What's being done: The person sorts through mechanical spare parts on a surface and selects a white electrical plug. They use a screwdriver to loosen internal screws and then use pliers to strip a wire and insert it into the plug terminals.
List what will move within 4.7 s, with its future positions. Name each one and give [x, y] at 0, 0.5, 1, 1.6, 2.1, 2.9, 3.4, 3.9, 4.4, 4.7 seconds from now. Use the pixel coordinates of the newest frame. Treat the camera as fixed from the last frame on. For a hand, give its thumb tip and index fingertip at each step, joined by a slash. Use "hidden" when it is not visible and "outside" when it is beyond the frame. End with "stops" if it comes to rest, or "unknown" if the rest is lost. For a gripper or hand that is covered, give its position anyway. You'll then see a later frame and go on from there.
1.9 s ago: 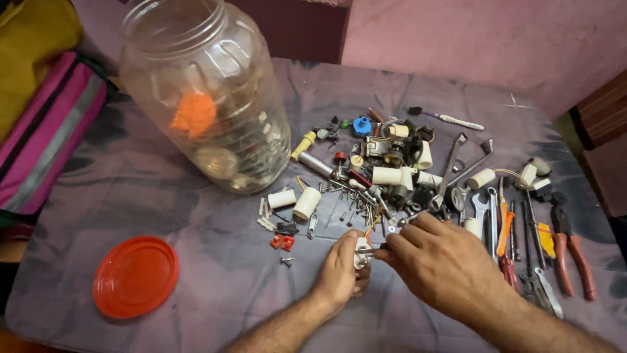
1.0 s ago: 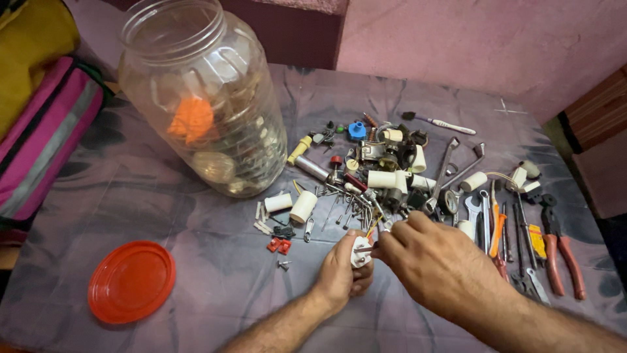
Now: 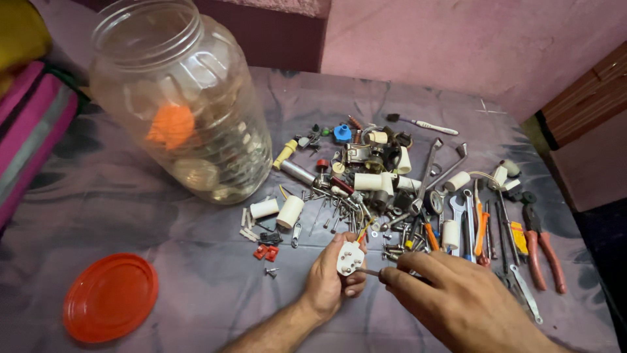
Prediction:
white three-pin plug with wire stubs: [350, 259] [353, 260] [345, 256] [345, 254] [346, 254] [349, 255] [347, 253] [346, 250] [351, 245] [357, 245]
screwdriver with thick black handle: [383, 276] [381, 275] [376, 267] [375, 263] [376, 262] [380, 260] [374, 254] [432, 230] [451, 205] [466, 206]
left hand: [337, 235]/[360, 250] [340, 237]/[361, 252] [329, 237]/[347, 248] [329, 236]/[348, 248] [333, 235]/[350, 248] [338, 234]/[355, 250] [336, 232]/[354, 247] [335, 232]/[354, 245] [333, 224]/[361, 238] [340, 229]/[359, 231]
right hand: [410, 298]/[386, 271] [397, 300]/[386, 275] [374, 281]/[393, 276] [377, 281]/[393, 265] [375, 284]/[383, 251] [385, 282]/[384, 243] [401, 278]/[377, 254] [419, 242]/[426, 225] [444, 210]/[453, 202] [451, 204]/[461, 194]

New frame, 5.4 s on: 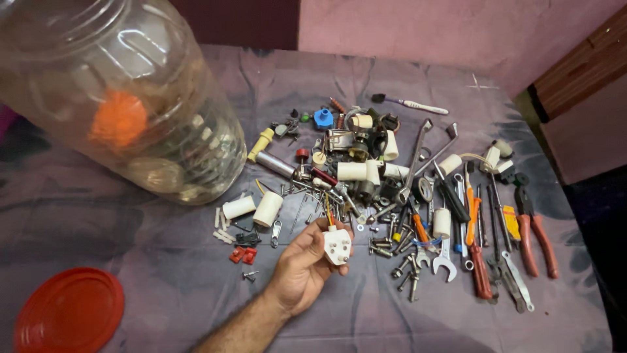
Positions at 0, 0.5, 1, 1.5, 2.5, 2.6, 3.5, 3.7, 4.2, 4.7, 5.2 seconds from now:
slim dark screwdriver: hidden hidden hidden hidden hidden [451, 189] [386, 255] [385, 255] [384, 255] [387, 260] [383, 254]
left hand: [317, 231]/[338, 224] [319, 249]/[342, 230] [326, 245]/[344, 230] [327, 241]/[346, 231] [328, 244]/[347, 230] [326, 242]/[345, 229] [326, 243]/[345, 228] [327, 244]/[345, 230] [334, 245]/[349, 231] [335, 244]/[347, 230] [331, 239]/[346, 227]
right hand: [404, 333]/[417, 294] [342, 293]/[355, 233] [347, 277]/[353, 234] [436, 213]/[435, 202] [451, 199]/[453, 194] [468, 193]/[470, 189] [395, 260]/[404, 252] [394, 262]/[401, 255] [383, 270]/[388, 247] [397, 274]/[380, 256] [389, 272]/[375, 252]

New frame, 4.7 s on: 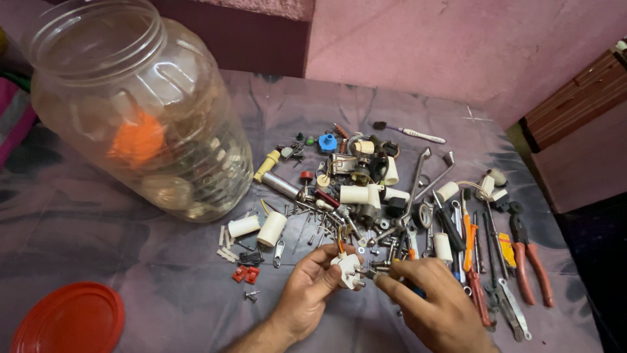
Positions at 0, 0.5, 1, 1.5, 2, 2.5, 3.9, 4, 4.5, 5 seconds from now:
slim dark screwdriver: [390, 281] [386, 276] [383, 275] [376, 272] [378, 271] [380, 281] [371, 278] [368, 279] [400, 273] [371, 238]
right hand: [400, 296]/[383, 277] [391, 294]/[378, 274] [377, 287]/[380, 266] [383, 285]/[379, 266] [386, 283]/[379, 268] [381, 289]/[384, 276] [371, 290]/[377, 270] [373, 290]/[374, 275] [401, 266]/[398, 256] [358, 295]/[368, 250]

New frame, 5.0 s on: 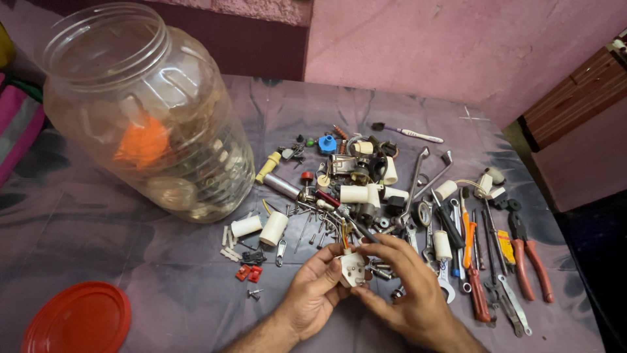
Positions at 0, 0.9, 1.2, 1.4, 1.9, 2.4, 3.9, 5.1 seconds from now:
white three-pin plug with wire stubs: [354, 269] [383, 255] [386, 252] [391, 249] [380, 257] [366, 267] [350, 268] [353, 271]
white plug cover: hidden [349, 273] [344, 271] [340, 270] [330, 265] [327, 261] stops
slim dark screwdriver: [368, 235] [401, 213] [405, 212] [412, 208] [396, 223] [381, 236] [362, 249] [361, 249]
left hand: [336, 260]/[350, 249] [338, 261]/[360, 252] [361, 287]/[358, 253] [355, 289]/[340, 253] [338, 283]/[326, 243] [346, 287]/[347, 274] [335, 262]/[350, 276] [340, 268]/[356, 279]
right hand: [357, 290]/[366, 246] [391, 277]/[407, 223] [394, 273]/[412, 221] [398, 269]/[415, 220] [384, 278]/[395, 240] [370, 285]/[383, 248] [367, 273]/[367, 260] [365, 274]/[365, 261]

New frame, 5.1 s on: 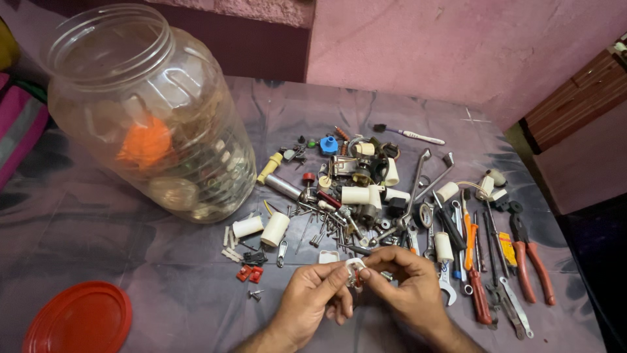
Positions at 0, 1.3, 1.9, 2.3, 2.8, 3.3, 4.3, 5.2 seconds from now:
white three-pin plug with wire stubs: [355, 272] [361, 280] [358, 276] [380, 253] [385, 253] [382, 258] [377, 250] [359, 263]
white plug cover: [329, 257] [329, 257] [329, 257] [329, 257] [329, 257] [324, 267] [305, 241] [340, 268]
slim dark screwdriver: [362, 250] [369, 254] [361, 255] [381, 229] [386, 228] [380, 232] [378, 227] [365, 239]
left hand: [342, 269]/[357, 280] [350, 301]/[365, 276] [347, 300]/[364, 275] [340, 272]/[332, 252] [336, 287]/[322, 249] [332, 279]/[327, 246] [323, 254]/[305, 225] [352, 280]/[348, 250]
right hand: [367, 275]/[367, 262] [379, 276]/[373, 260] [363, 299]/[362, 267] [379, 274]/[382, 245] [388, 274]/[389, 242] [388, 279]/[387, 247] [380, 272]/[381, 241] [362, 286]/[367, 253]

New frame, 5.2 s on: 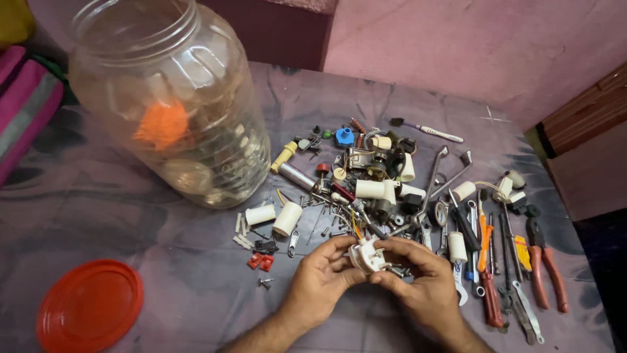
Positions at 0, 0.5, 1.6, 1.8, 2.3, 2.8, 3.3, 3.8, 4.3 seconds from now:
white three-pin plug with wire stubs: [371, 257] [371, 261] [373, 269] [372, 269] [372, 274] [370, 266] [370, 266] [370, 264] [370, 256]
white plug cover: [358, 259] [355, 261] [358, 272] [356, 270] [361, 273] [360, 268] [361, 267] [360, 266] [358, 255]
slim dark screwdriver: [378, 232] [376, 234] [378, 241] [379, 242] [377, 246] [375, 240] [375, 240] [374, 240] hidden
left hand: [363, 273]/[361, 243] [363, 274]/[356, 239] [366, 287]/[364, 251] [369, 288]/[364, 252] [369, 290]/[367, 255] [367, 287]/[368, 252] [369, 287]/[368, 253] [367, 286]/[365, 252] [361, 268]/[355, 244]
right hand: [374, 279]/[380, 247] [375, 284]/[380, 249] [381, 291]/[381, 257] [380, 288]/[381, 256] [379, 293]/[381, 260] [377, 286]/[380, 254] [379, 284]/[379, 254] [377, 283]/[379, 253] [372, 271]/[374, 246]

